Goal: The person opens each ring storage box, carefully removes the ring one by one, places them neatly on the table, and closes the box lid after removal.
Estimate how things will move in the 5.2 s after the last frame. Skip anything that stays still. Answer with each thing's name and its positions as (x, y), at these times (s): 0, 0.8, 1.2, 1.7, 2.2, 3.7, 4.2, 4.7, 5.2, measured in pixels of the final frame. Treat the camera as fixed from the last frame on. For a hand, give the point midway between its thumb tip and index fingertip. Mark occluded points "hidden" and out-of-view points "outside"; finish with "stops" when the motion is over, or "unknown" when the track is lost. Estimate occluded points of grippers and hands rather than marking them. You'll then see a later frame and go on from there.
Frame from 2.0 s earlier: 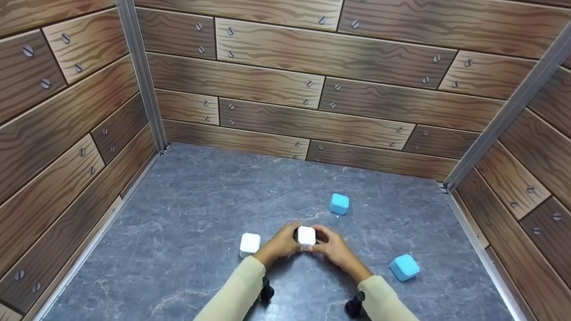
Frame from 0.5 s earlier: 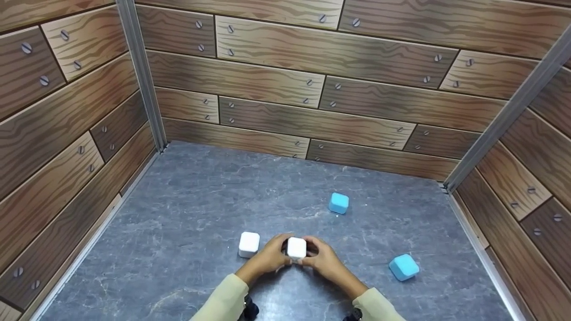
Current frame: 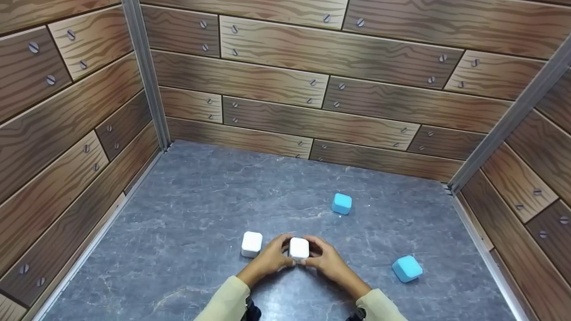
right hand: (309, 250) (311, 246) (311, 242) (315, 238) (317, 241) (307, 252) (307, 250) (310, 249) (311, 256)

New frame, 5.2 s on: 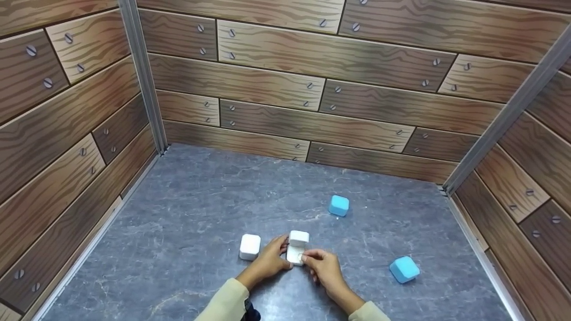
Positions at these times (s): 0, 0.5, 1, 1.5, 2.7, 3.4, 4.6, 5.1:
small silver ring: (302, 259) (298, 274) (294, 282) stops
right hand: (309, 257) (305, 273) (303, 280) (302, 278) (314, 234) (309, 236) (310, 245) (306, 250)

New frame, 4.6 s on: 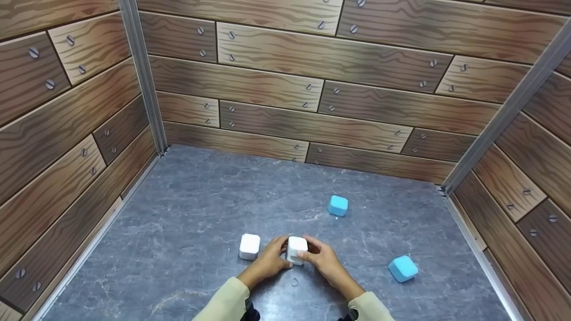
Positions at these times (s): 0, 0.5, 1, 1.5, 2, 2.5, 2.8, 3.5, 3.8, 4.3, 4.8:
blue ring box: (338, 205) (338, 205) (338, 205) (338, 205) (338, 205) (339, 205) (339, 205) (337, 208) (337, 211) (338, 217) (338, 225)
left hand: (300, 252) (300, 254) (304, 250) (322, 218) (334, 203) (338, 204) (339, 205) (341, 212) (341, 214) (340, 220) (341, 227)
right hand: (309, 245) (305, 249) (308, 249) (332, 225) (350, 213) (354, 213) (352, 211) (347, 213) (347, 215) (348, 220) (349, 229)

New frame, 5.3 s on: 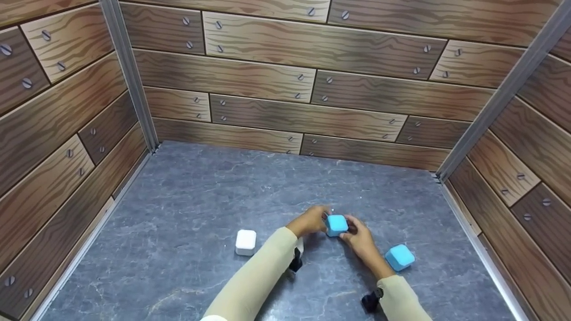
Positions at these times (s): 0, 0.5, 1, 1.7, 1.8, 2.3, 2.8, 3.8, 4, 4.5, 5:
blue ring box: (336, 225) (338, 229) (338, 230) (339, 234) (340, 235) (340, 241) (340, 246) stops
left hand: (336, 227) (338, 228) (340, 230) (344, 235) (344, 236) (344, 241) (343, 246) stops
right hand: (350, 227) (349, 231) (347, 231) (350, 235) (350, 236) (350, 241) (349, 246) stops

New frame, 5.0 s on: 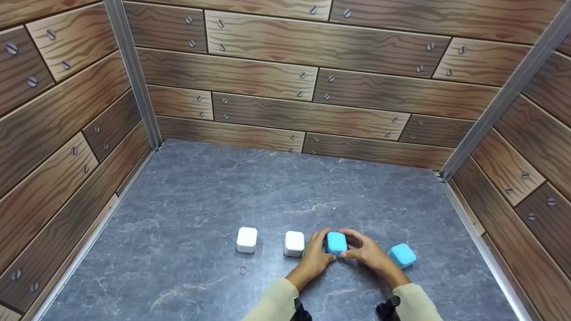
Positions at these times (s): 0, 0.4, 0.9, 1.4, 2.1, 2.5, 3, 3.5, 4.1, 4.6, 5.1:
right hand: (347, 243) (346, 243) (347, 239) (348, 235) (350, 227) (353, 228) (350, 242) (343, 246) (344, 246) (346, 245) (349, 246)

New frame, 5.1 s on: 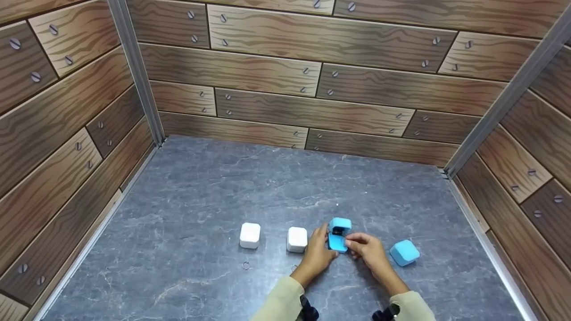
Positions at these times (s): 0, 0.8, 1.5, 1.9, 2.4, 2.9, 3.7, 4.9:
small silver ring: (346, 243) (343, 266) (341, 272) stops
right hand: (352, 242) (348, 262) (347, 270) (348, 261) (361, 232) (355, 223) (351, 227) (349, 240)

